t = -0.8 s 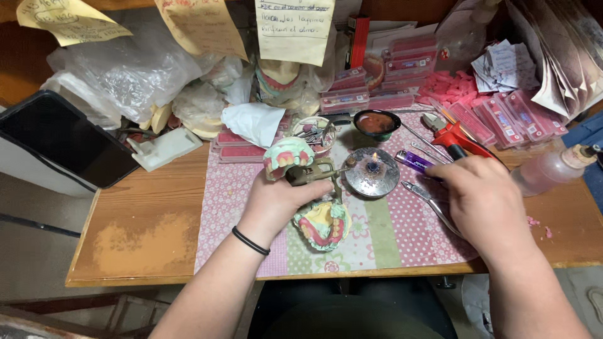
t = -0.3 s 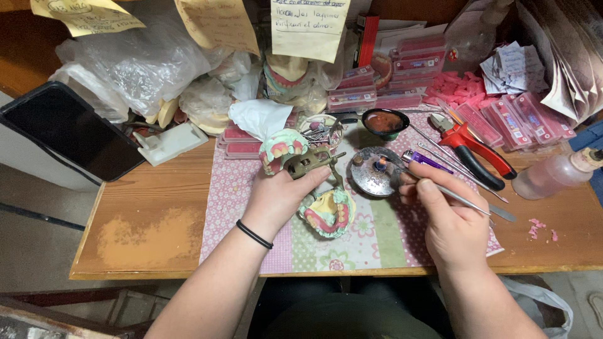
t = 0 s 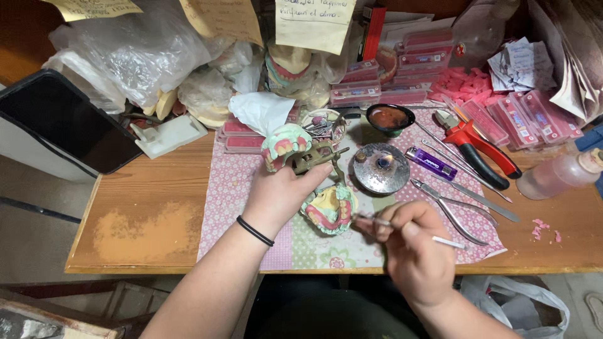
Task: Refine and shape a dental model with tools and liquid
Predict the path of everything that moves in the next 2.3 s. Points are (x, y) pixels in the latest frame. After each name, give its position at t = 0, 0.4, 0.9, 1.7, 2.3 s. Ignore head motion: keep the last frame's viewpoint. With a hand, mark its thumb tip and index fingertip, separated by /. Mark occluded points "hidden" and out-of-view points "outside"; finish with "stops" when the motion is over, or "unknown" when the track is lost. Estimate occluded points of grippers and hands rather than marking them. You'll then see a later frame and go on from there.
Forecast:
metal wax carving tool: (407, 231) (409, 253) stops
right hand: (405, 226)/(395, 227) (393, 244)/(384, 246) stops

